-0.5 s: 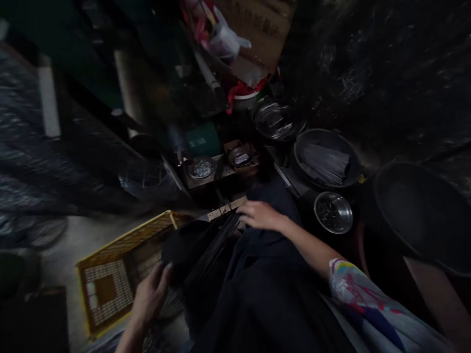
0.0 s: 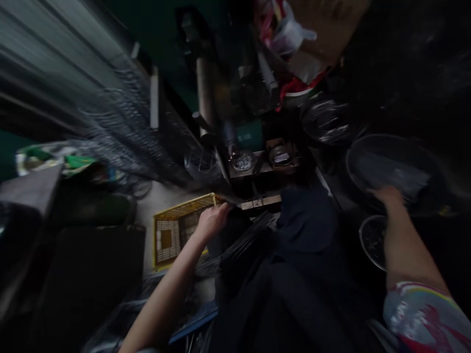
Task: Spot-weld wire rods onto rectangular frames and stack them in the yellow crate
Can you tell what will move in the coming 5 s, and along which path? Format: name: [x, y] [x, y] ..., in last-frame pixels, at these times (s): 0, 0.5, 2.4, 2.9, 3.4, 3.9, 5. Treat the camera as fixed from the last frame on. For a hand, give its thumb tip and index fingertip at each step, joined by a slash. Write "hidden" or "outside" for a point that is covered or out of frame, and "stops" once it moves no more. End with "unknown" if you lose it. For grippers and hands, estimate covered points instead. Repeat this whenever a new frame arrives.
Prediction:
rectangular wire frame: hidden hidden [245, 229] [249, 245] [245, 220] [254, 221] [264, 235]
straight wire rod: hidden hidden hidden hidden hidden [322, 175] [256, 170]
left hand: [227, 210]/[226, 212] [229, 226]/[228, 226] [199, 281]/[206, 260] [200, 305]/[198, 271] [208, 280]/[202, 257] [218, 281]/[211, 254] [209, 189]/[215, 196]

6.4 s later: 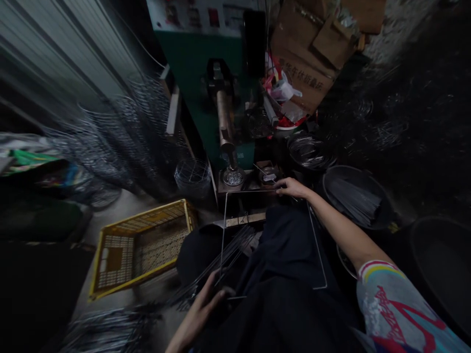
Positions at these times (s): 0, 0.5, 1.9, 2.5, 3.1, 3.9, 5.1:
rectangular wire frame: [271, 238] [273, 239] [274, 239] [251, 225] [253, 224] [248, 223] [246, 221]
straight wire rod: [268, 177] [278, 183] [274, 187] [264, 224] [257, 216] [246, 220] [248, 219]
left hand: [223, 288]/[220, 269] [232, 286]/[228, 270] [233, 289]/[229, 261] [220, 285]/[209, 258] [221, 283]/[210, 255] [214, 290]/[200, 260] [211, 288]/[199, 259]
right hand: [277, 192]/[272, 188] [285, 196]/[281, 191] [275, 202]/[272, 190] [286, 284]/[268, 229] [273, 266]/[257, 227] [263, 276]/[247, 237] [264, 273]/[248, 234]

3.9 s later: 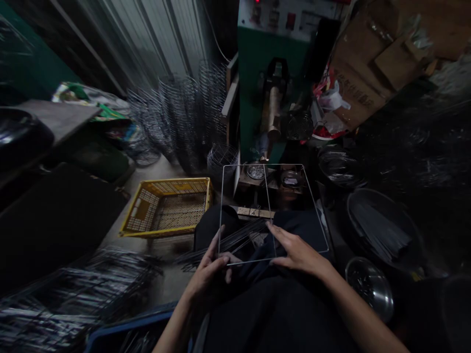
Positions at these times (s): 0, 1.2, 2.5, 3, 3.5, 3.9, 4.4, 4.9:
rectangular wire frame: [271, 211] [270, 208] [273, 209] [269, 210] [265, 147] [260, 136] stops
straight wire rod: [269, 208] [272, 207] [274, 205] [272, 208] [263, 144] [259, 133] stops
left hand: [229, 257]/[220, 229] [228, 254]/[219, 228] [231, 255]/[225, 227] [230, 252]/[221, 223] [236, 174]/[224, 158] [236, 162]/[224, 148] [232, 160]/[222, 147] [231, 161]/[223, 149]
right hand: [273, 264]/[268, 223] [275, 261]/[270, 220] [275, 261]/[272, 225] [275, 256]/[270, 226] [275, 175]/[275, 164] [273, 161]/[274, 155] [272, 159]/[271, 152] [274, 157]/[278, 149]

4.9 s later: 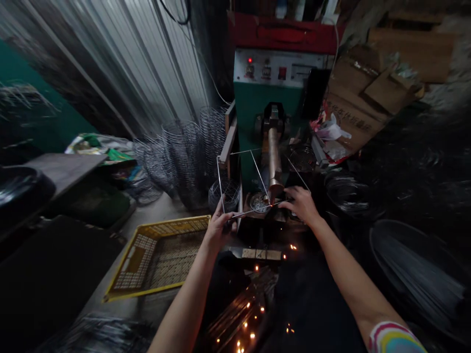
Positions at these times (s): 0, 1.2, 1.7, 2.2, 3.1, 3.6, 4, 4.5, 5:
rectangular wire frame: [263, 181] hidden hidden [293, 244] [271, 216] [268, 212] stops
small metal piece: hidden hidden hidden [440, 338] [276, 215] [273, 213] stops
right hand: [281, 202]/[285, 190] [425, 308]/[417, 301] [419, 352]/[414, 348] [434, 321]/[429, 329] [275, 218]/[275, 223] [272, 214]/[274, 219] stops

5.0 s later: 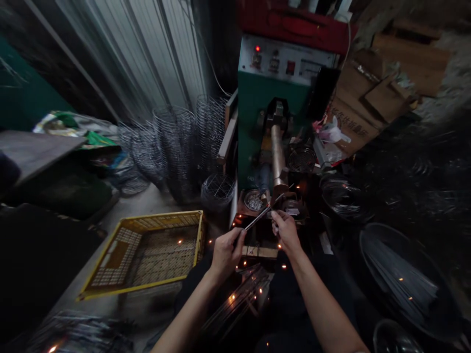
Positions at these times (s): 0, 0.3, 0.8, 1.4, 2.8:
rectangular wire frame: [266, 210] [269, 215] [271, 210] [194, 238] hidden
left hand: [245, 232]/[246, 237] [246, 224]/[245, 234] [248, 216]/[250, 221] [179, 256]/[186, 248] [172, 280]/[170, 277]
right hand: [271, 211]/[272, 217] [275, 210]/[275, 215] [278, 210]/[276, 217] [269, 303]/[267, 306] [261, 308]/[262, 305]

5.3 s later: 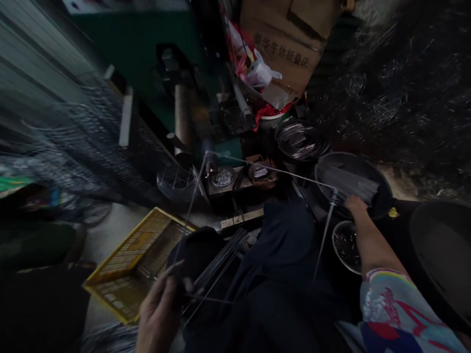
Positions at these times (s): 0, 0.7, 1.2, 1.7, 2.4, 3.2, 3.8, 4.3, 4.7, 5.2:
rectangular wire frame: hidden [236, 252] [240, 230] [228, 238] [228, 240] [232, 238] [232, 237] [224, 239] [229, 237] [226, 235]
straight wire rod: hidden hidden [334, 181] [255, 211] [229, 221] [234, 222] [228, 229] [221, 235] [229, 231] [227, 231]

